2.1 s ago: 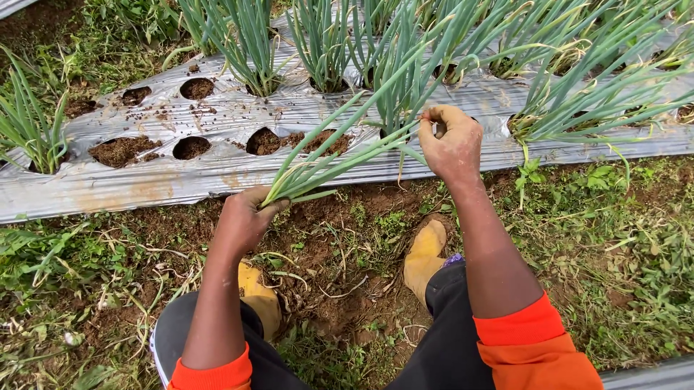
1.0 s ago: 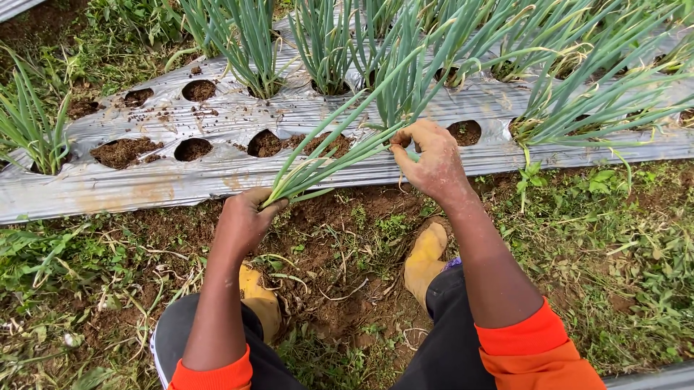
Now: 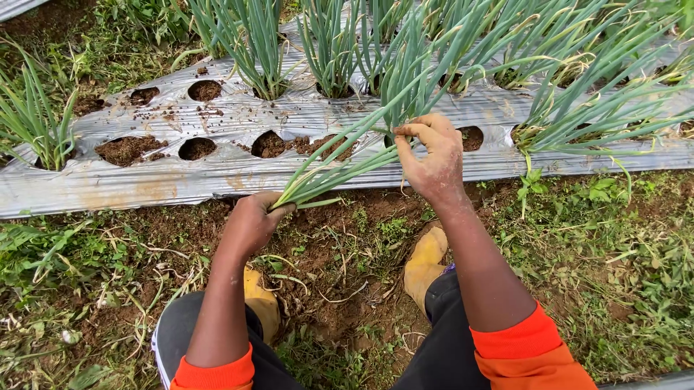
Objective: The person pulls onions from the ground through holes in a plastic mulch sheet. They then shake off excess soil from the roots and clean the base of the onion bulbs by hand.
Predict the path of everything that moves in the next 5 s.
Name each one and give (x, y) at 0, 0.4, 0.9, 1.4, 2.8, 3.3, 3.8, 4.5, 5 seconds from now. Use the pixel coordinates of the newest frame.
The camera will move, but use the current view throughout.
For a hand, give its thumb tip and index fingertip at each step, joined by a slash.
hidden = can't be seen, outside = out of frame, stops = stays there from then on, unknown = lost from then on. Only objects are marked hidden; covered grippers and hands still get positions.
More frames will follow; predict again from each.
small green onion bunch: (323, 173) (332, 177) (334, 176) (280, 152) (312, 139) (309, 154) (292, 161) (275, 161) (250, 160)
left hand: (289, 214)/(292, 205) (296, 214)/(301, 205) (298, 213)/(303, 204) (275, 200)/(274, 194) (329, 213)/(315, 174) (326, 196)/(308, 170) (328, 193)/(312, 181) (311, 184)/(303, 178) (287, 175)/(276, 175)
right hand: (399, 138)/(399, 132) (377, 152)/(379, 150) (391, 142)/(390, 141) (427, 122)/(424, 125) (322, 190)/(323, 173) (324, 186)/(326, 177) (326, 184)/(331, 178) (325, 182)/(326, 175) (322, 192)/(322, 185)

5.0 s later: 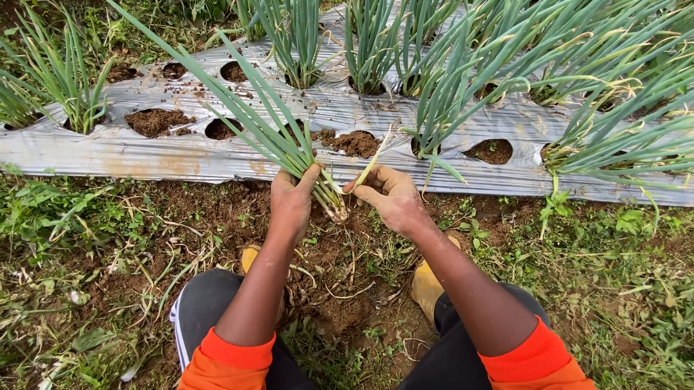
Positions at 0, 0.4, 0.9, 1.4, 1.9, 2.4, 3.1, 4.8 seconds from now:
small green onion bunch: (283, 146) (238, 139) (232, 138) (232, 137) (285, 140) (269, 130) (206, 146) outside
withered yellow onion leaf: (370, 166) (361, 184) (344, 220) hidden hidden hidden hidden hidden
left hand: (319, 166)/(306, 164) (282, 158)/(273, 155) (264, 157)/(252, 154) (275, 147)/(254, 146) (316, 162)/(314, 162) (284, 152)/(288, 154) (260, 164)/(252, 150) outside
right hand: (352, 188)/(353, 181) (356, 202)/(353, 198) (349, 231)/(348, 234) (351, 222)/(357, 208) (337, 219)/(339, 224) (331, 258)/(337, 264) (373, 228)/(374, 215) (403, 224)/(409, 224)

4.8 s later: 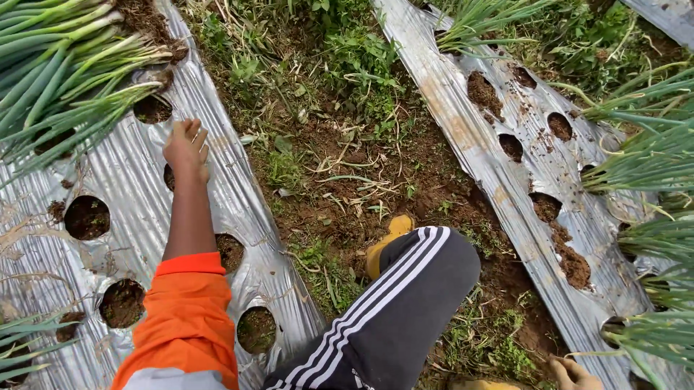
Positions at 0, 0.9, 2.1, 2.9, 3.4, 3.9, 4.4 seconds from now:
green onion bunch with soil-covered roots: outside outside (670, 319) (654, 345) (641, 343) outside outside
left hand: (176, 123)/(193, 121) (557, 315)/(564, 295) (535, 314)/(545, 279) (536, 320)/(546, 286) (540, 322)/(553, 289) (552, 326)/(559, 291) (558, 332)/(562, 297)
right hand: (549, 360)/(550, 365) (575, 358)/(601, 368) (603, 308)/(635, 331) (601, 323)/(603, 341) (594, 326)/(601, 336) (653, 345)/(674, 360) (686, 361)/outside

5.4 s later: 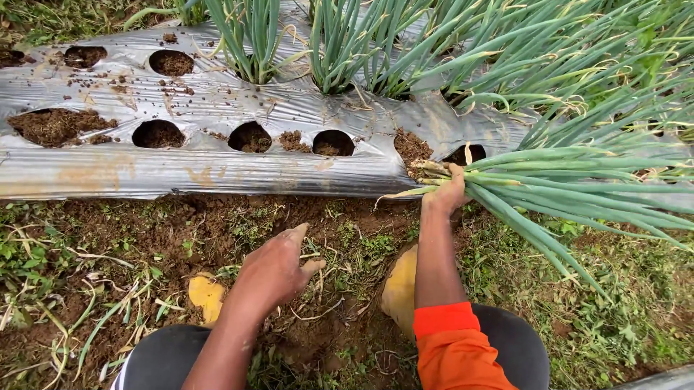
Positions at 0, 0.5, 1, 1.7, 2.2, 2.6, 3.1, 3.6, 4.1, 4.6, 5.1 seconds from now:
green onion bunch with soil-covered roots: (504, 181) (379, 219) (373, 216) (358, 237) (369, 230) (375, 243) (348, 306) (328, 325) (392, 240) (366, 240) (352, 261)
left hand: (320, 269)/(304, 232) (320, 268)/(305, 231) (308, 263)/(293, 228) (307, 278)/(290, 241) (314, 273)/(295, 237) (314, 272)/(294, 234) (309, 278)/(294, 237) (301, 271)/(282, 233) (294, 267)/(273, 229) (291, 274)/(283, 229) (293, 278)/(286, 232)
right hand: (445, 163)/(459, 166) (397, 222)/(407, 204) (403, 157)/(404, 179) (368, 203)/(382, 204) (385, 187)/(389, 193) (384, 201)/(389, 192) (331, 269)/(351, 253) (318, 277)/(323, 274) (436, 245)/(445, 253) (407, 222)/(408, 230) (390, 245)/(392, 244)

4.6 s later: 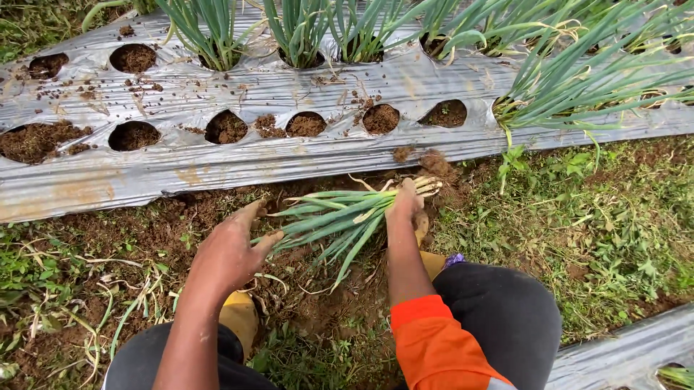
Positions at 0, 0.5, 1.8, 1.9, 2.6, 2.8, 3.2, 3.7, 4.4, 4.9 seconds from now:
green onion bunch with soil-covered roots: (363, 209) (355, 231) (382, 205) (372, 234) (367, 262) (358, 243) (333, 250) (310, 263) (395, 194) (387, 202)
left hand: (270, 252)/(258, 209) (272, 256)/(262, 212) (281, 257)/(258, 219) (277, 256)/(255, 219) (272, 246)/(252, 211) (286, 237)/(264, 199) (310, 210)/(269, 187) (297, 231)/(290, 196) (282, 223)/(244, 191) (273, 242)/(249, 203)
right hand: (401, 185)/(405, 193) (390, 210)/(392, 210) (424, 185)/(439, 192) (390, 195)/(400, 203) (364, 219)/(385, 210) (348, 203)/(369, 188) (304, 246)/(320, 199) (296, 251)/(288, 241) (433, 170)/(451, 183) (421, 176)/(440, 190)

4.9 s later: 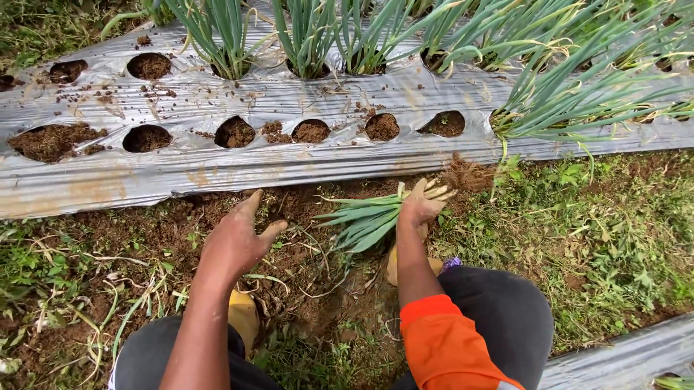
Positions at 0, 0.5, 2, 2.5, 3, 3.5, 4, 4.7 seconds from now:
green onion bunch with soil-covered roots: (388, 210) (382, 219) (332, 202) (299, 183) (295, 178) (311, 178) (304, 201) (304, 219)
left hand: (280, 240)/(258, 202) (281, 240)/(260, 204) (307, 198)/(298, 181) (252, 149)/(236, 159) (251, 157)/(215, 176) (284, 172)/(239, 172) (294, 169)/(247, 163) (308, 182)/(271, 156)
right hand: (421, 185)/(439, 199) (404, 191)/(420, 196) (321, 173)/(318, 142) (330, 181)/(320, 175) (310, 205)/(303, 190) (311, 195)/(313, 181) (315, 204)/(314, 199) (317, 219)/(320, 225)

